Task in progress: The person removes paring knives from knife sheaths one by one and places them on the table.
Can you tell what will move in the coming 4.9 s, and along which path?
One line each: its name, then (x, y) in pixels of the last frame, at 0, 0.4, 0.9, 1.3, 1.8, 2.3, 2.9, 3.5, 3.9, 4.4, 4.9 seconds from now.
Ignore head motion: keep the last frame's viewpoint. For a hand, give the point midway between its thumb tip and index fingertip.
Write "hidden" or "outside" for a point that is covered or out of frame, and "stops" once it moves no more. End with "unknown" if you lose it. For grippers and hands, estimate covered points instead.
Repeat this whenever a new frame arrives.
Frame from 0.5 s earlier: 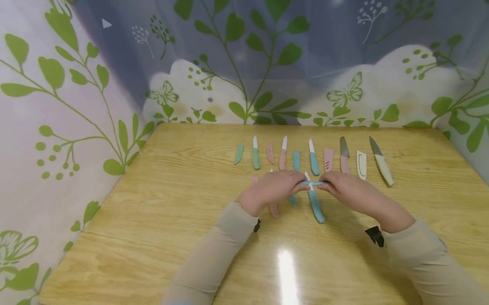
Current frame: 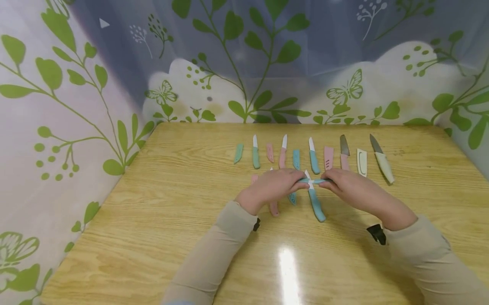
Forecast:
blue-handled paring knife with white blade: (319, 181) (320, 181) (321, 181) (322, 181) (323, 180) (324, 180) (326, 180) (330, 178) (336, 176) (358, 168) (369, 198)
blue knife sheath: (303, 181) (302, 181) (302, 180) (301, 180) (301, 179) (300, 179) (300, 179) (299, 177) (296, 175) (302, 172) (329, 175)
left hand: (303, 185) (303, 184) (302, 184) (302, 184) (302, 182) (302, 181) (302, 182) (300, 181) (297, 178) (300, 176) (321, 183)
right hand: (315, 184) (317, 184) (317, 185) (319, 184) (319, 183) (321, 183) (323, 183) (326, 181) (334, 179) (350, 174) (363, 204)

